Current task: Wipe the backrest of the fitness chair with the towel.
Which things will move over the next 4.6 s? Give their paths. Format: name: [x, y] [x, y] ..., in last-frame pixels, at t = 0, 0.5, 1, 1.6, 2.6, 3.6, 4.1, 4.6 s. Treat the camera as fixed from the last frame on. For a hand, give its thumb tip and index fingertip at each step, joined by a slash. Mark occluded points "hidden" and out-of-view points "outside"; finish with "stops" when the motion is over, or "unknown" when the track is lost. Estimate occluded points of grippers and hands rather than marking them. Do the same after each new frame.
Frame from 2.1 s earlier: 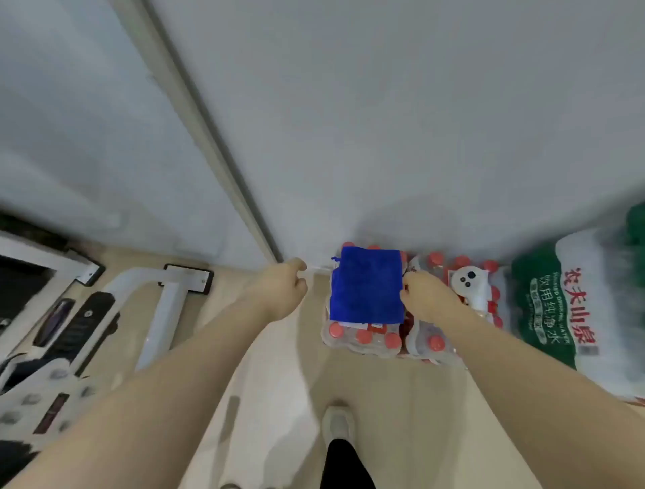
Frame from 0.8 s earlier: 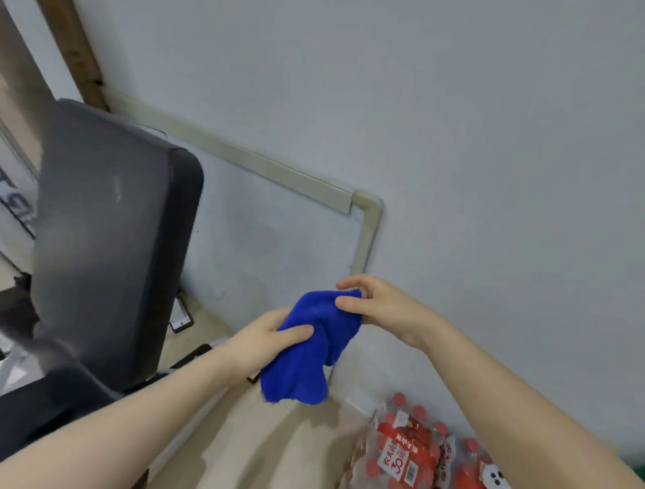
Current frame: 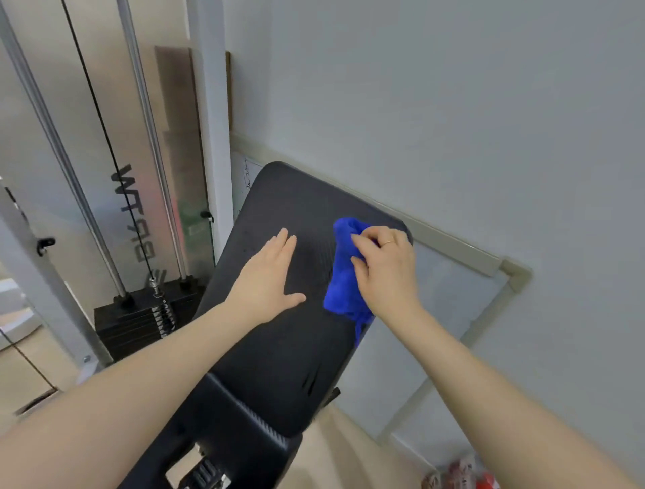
blue towel: [349, 270] [335, 255] [376, 205] [373, 229] [355, 235] [296, 178] [278, 183] [302, 179]
left hand: [307, 293]/[293, 232] [302, 291]/[308, 222] [302, 287]/[308, 219] [301, 288]/[307, 219] [265, 274]/[273, 216] [276, 255]/[264, 190] [272, 253]/[255, 188] [238, 282]/[217, 229]
right hand: [356, 262]/[353, 244] [338, 260]/[322, 237] [378, 212]/[371, 191] [373, 244]/[358, 226] [362, 239]/[344, 221] [283, 173]/[279, 168] [264, 184]/[263, 179] [299, 180]/[291, 173]

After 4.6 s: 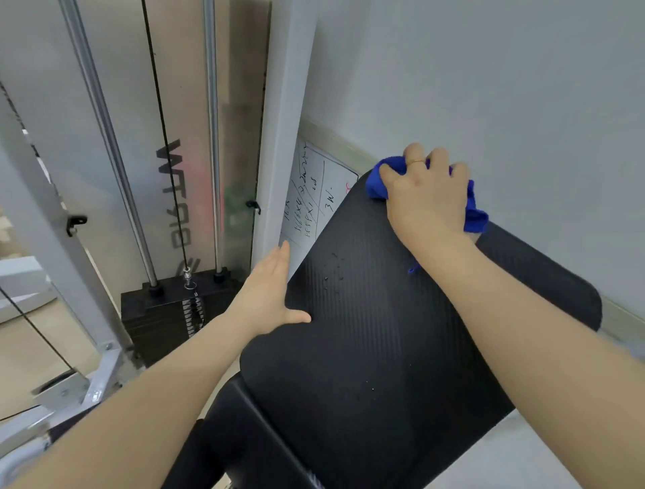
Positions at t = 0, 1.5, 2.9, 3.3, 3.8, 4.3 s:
blue towel: [423, 197] [385, 289] [498, 283] [520, 287] [487, 351] [473, 383]
left hand: [315, 317]/[290, 242] [351, 332]/[335, 248] [361, 348]/[380, 281] [375, 380]/[380, 285] [370, 400]/[383, 307] [377, 411]/[353, 318]
right hand: [419, 197]/[406, 185] [357, 296]/[352, 274] [482, 290]/[473, 254] [504, 293]/[487, 270] [479, 358]/[453, 338] [457, 386]/[439, 374]

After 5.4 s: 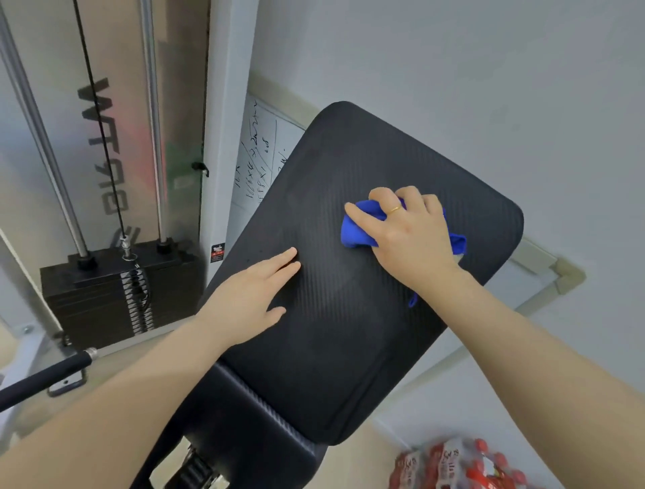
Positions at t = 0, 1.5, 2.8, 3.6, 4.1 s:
blue towel: [395, 228] [336, 134] [358, 274] [385, 233] [386, 279]
left hand: [291, 305]/[303, 253] [295, 267]/[256, 221] [293, 263]/[275, 208] [333, 309]/[291, 230] [331, 310]/[292, 232]
right hand: [382, 229]/[359, 202] [334, 138]/[326, 136] [356, 276]/[344, 276] [391, 232]/[365, 232] [388, 275]/[370, 280]

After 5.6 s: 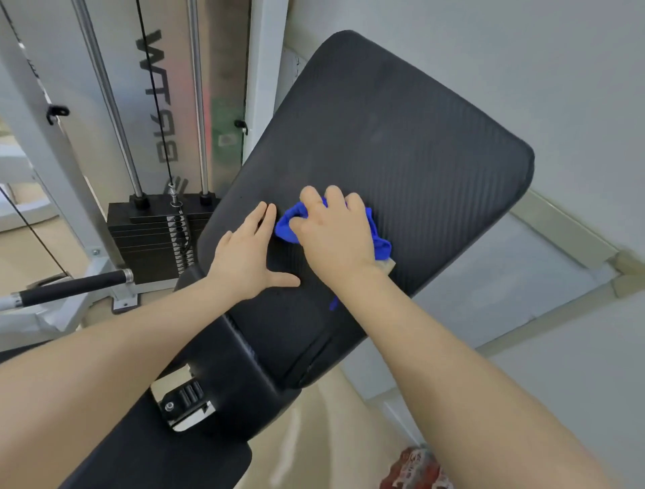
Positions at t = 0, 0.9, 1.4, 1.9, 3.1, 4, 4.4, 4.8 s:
blue towel: [333, 230] [280, 218] [261, 204] [254, 206] [358, 172] [324, 335] [359, 288] [323, 333]
left hand: [300, 278]/[273, 200] [252, 244]/[229, 183] [239, 241]/[236, 210] [236, 242]/[227, 220] [264, 273]/[238, 204] [268, 343]/[281, 261] [261, 333]/[281, 261] [248, 340]/[270, 271]
right hand: [318, 236]/[312, 238] [269, 225]/[267, 230] [246, 208]/[242, 201] [240, 205]/[236, 203] [364, 166]/[348, 166] [320, 337]/[309, 329] [363, 289]/[343, 280] [318, 332]/[306, 322]

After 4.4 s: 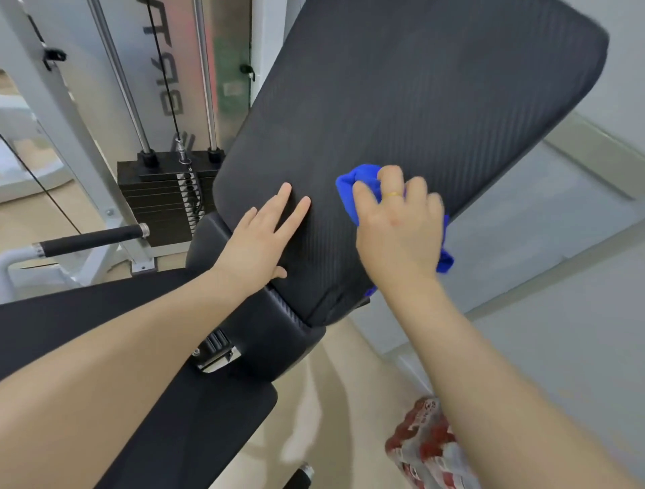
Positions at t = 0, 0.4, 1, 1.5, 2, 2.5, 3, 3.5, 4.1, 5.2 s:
blue towel: [391, 212] [350, 265] [350, 237] [329, 217] [290, 248] [278, 246] [292, 173] [298, 88] [280, 126] [270, 120]
left hand: [284, 272]/[303, 195] [271, 280]/[291, 208] [237, 236]/[286, 200] [217, 215]/[260, 175] [222, 210]/[250, 165] [209, 193]/[240, 156] [212, 171]/[243, 154] [258, 158]/[249, 133] [249, 157]/[245, 163] [231, 234]/[215, 170]
right hand: [397, 211]/[372, 207] [346, 262]/[332, 256] [344, 235]/[334, 232] [320, 219]/[315, 218] [277, 252]/[273, 248] [263, 254]/[256, 244] [281, 185]/[270, 175] [279, 89]/[276, 97] [262, 134]/[259, 128] [256, 129]/[255, 138]

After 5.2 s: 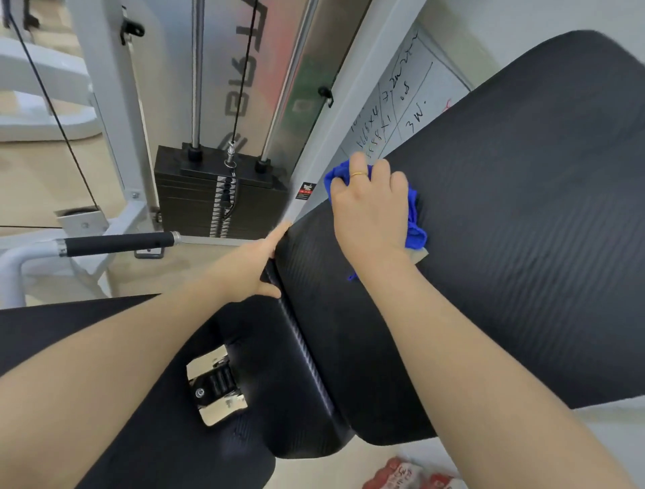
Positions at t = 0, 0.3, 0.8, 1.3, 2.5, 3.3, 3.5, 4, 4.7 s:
blue towel: [375, 202] [351, 222] [302, 258] [297, 259] [315, 315] [446, 216] [370, 345] [452, 290] [382, 392]
left hand: [283, 294]/[283, 218] [281, 295]/[262, 263] [275, 290]/[263, 269] [251, 278]/[252, 275] [278, 292]/[261, 251] [273, 294]/[273, 256] [266, 310]/[279, 272] [276, 339]/[287, 290] [267, 405]/[284, 345]
right hand: [357, 208]/[349, 213] [333, 218]/[325, 215] [279, 256]/[276, 251] [251, 245]/[251, 242] [293, 328]/[287, 310] [445, 204]/[427, 209] [353, 346]/[349, 343] [440, 287]/[423, 288] [376, 405]/[366, 398]

